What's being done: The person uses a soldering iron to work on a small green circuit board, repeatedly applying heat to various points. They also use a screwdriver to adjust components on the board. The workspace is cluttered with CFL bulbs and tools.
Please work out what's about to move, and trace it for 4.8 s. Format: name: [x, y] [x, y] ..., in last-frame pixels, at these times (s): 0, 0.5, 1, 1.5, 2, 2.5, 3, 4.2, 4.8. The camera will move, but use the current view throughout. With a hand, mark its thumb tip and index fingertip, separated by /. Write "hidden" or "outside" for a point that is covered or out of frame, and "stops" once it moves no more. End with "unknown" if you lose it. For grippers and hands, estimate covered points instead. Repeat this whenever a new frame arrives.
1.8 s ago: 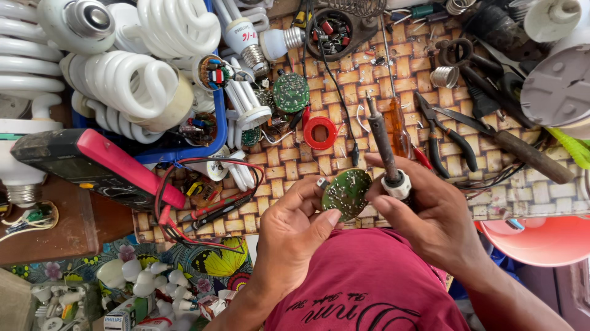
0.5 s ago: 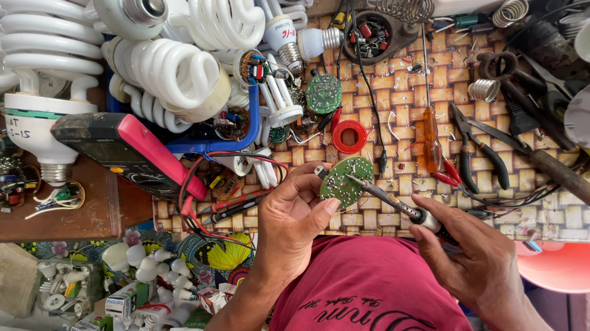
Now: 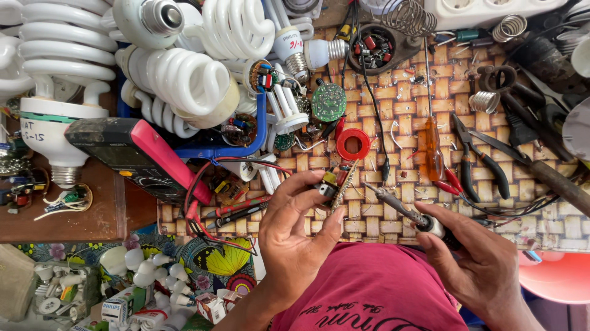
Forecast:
round green circuit board with yellow transformer: [342, 188] [341, 190] [354, 196] [345, 192] [376, 207] [381, 211] [380, 212] stops
soldering iron: [431, 227] [429, 225] [426, 215] [431, 225] [429, 202] [429, 196] [425, 196] [421, 195] [425, 197]
left hand: [340, 212]/[330, 197] [336, 216]/[327, 202] [338, 216]/[335, 195] [332, 212]/[325, 194] [363, 233]/[362, 219] [373, 248]/[377, 239] [376, 247]/[380, 240] [370, 248]/[381, 228] [364, 235]/[368, 222]
right hand: [423, 237]/[424, 207] [419, 237]/[422, 207] [425, 224]/[415, 192] [423, 233]/[423, 202] [408, 214]/[397, 180] [418, 211]/[398, 181] [416, 210]/[396, 183] [412, 207]/[390, 184] [406, 208]/[396, 194]

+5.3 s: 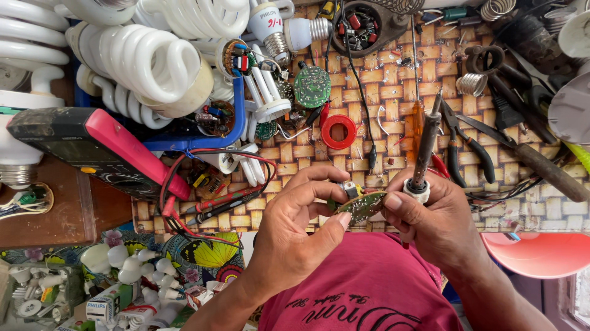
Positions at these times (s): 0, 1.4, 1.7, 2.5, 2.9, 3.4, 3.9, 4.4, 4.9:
round green circuit board with yellow transformer: [360, 206] [359, 203] [357, 203] [356, 198] [357, 194] [360, 196] [362, 196] [361, 196] [358, 193]
soldering iron: [417, 190] [412, 185] [410, 185] [409, 179] [409, 175] [414, 178] stops
left hand: [347, 217]/[349, 205] [345, 214]/[341, 190] [342, 211]/[341, 189] [339, 208]/[341, 190] [334, 200]/[341, 183] [341, 204]/[343, 187] [347, 215]/[352, 194] [344, 211]/[346, 190] [350, 205]/[342, 190]
right hand: [387, 196]/[390, 203] [383, 190]/[390, 199] [383, 189]/[388, 196] [384, 186]/[389, 192] [385, 181]/[387, 189] [387, 183]/[390, 186] [387, 187]/[387, 183] [387, 184]/[389, 187] [386, 187]/[383, 183]

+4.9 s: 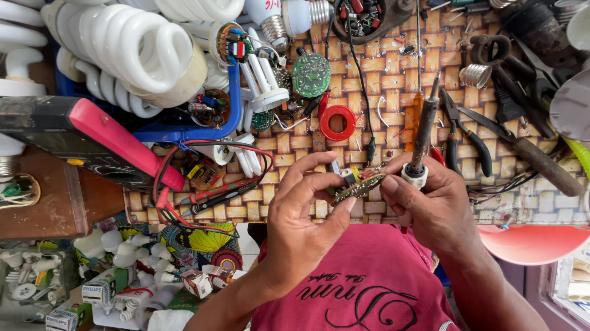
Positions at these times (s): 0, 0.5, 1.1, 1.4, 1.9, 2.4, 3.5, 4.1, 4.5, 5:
round green circuit board with yellow transformer: [359, 187] [371, 194] [373, 204] [371, 205] [372, 198] [368, 193] [359, 183] [362, 189] [361, 192] [361, 196]
soldering iron: [414, 176] [427, 176] [422, 172] [420, 173] [416, 175] [415, 174] [408, 171] [406, 173] [403, 174] [403, 177]
left hand: [351, 199]/[344, 183] [355, 210]/[343, 206] [348, 238]/[358, 231] [354, 236]/[361, 238] [349, 219]/[356, 219] [347, 209]/[344, 209] [349, 200]/[336, 197] [353, 205]/[345, 205] [347, 207]/[346, 211] [342, 229]/[351, 220]
right hand: [386, 180]/[384, 175] [407, 185]/[395, 174] [410, 183]/[390, 173] [408, 184]/[389, 174] [400, 184]/[384, 172] [398, 182]/[382, 175] [390, 179]/[373, 173] [391, 182]/[373, 170] [391, 186]/[369, 169] [392, 188]/[366, 166]

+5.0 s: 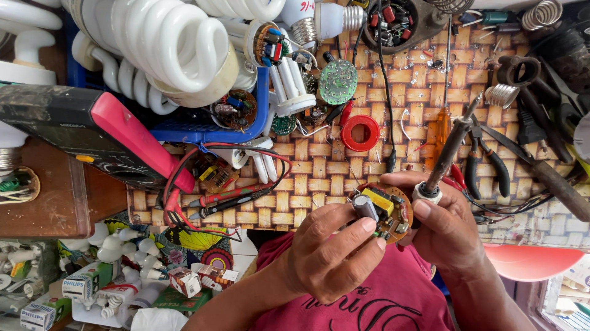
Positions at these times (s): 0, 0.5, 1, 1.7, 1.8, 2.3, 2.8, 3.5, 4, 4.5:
round green circuit board with yellow transformer: [384, 213] [382, 211] [379, 210] [369, 207] [371, 206] [372, 201] [349, 192] stops
soldering iron: [427, 195] [424, 195] [426, 196] [426, 196] [427, 196] [430, 197] [439, 223] [435, 222] stops
left hand: [369, 249]/[379, 241] [369, 237]/[375, 230] [370, 232]/[365, 221] [368, 220]/[353, 199] [376, 223]/[356, 196] [381, 218]/[356, 178] [352, 207]/[329, 173] [352, 208]/[333, 176] [355, 207]/[334, 179] [356, 204]/[337, 177]
right hand: [416, 206]/[385, 180] [410, 206]/[383, 181] [400, 205]/[387, 190] [396, 198]/[395, 199] [397, 197]/[398, 197] [402, 201]/[397, 190] [422, 229]/[441, 203] [418, 224]/[433, 203] [415, 226]/[423, 203] [414, 227]/[422, 205]

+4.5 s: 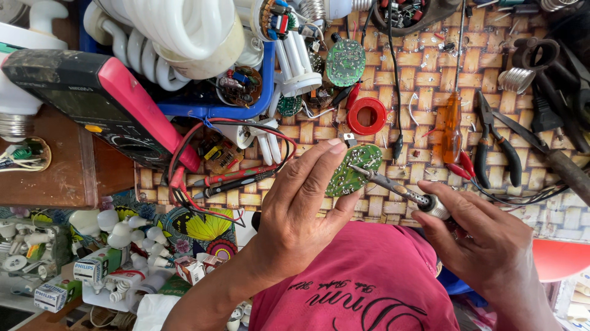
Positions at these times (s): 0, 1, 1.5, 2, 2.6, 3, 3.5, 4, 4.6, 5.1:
left hand: [357, 182]/[339, 151] [356, 185]/[340, 148] [357, 184]/[342, 145] [355, 187]/[344, 146] [358, 185]/[347, 146] [358, 186]/[349, 148] [358, 188]/[349, 148] [348, 187]/[349, 151] [350, 195]/[345, 149] [349, 194]/[345, 151]

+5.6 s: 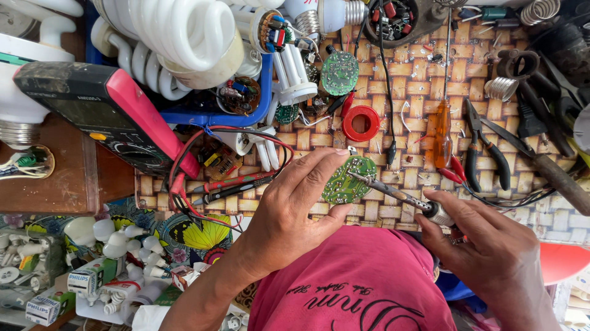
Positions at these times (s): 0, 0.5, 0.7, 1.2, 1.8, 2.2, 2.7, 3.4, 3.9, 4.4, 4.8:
round green circuit board with yellow transformer: [349, 179] [351, 177] [351, 178] [351, 177] [354, 165] [354, 142] [366, 160] [384, 162] [437, 163] [445, 168] [434, 183]
soldering iron: [438, 213] [435, 214] [434, 215] [434, 217] [439, 213] [434, 137] [425, 112] stops
knife with wooden handle: [538, 160] [538, 160] [538, 160] [538, 160] [538, 160] [538, 160] [538, 160] [538, 160] [538, 160] [530, 170] [510, 207]
left hand: [345, 199]/[343, 156] [345, 195]/[344, 153] [346, 196]/[343, 153] [352, 192]/[344, 154] [353, 178]/[343, 146] [362, 163]/[337, 116] [371, 196]/[348, 127] [376, 177]/[371, 125] [426, 163]/[437, 130] [431, 150]/[455, 139] [420, 154]/[455, 163]
right hand: [422, 214]/[430, 195] [421, 214]/[427, 194] [421, 217]/[428, 197] [423, 221]/[429, 198] [430, 219]/[441, 192] [430, 146]/[447, 114] [439, 144]/[418, 130] [425, 199]/[424, 192] [504, 162]/[515, 149] [549, 156]/[548, 152] [537, 196]/[521, 191]

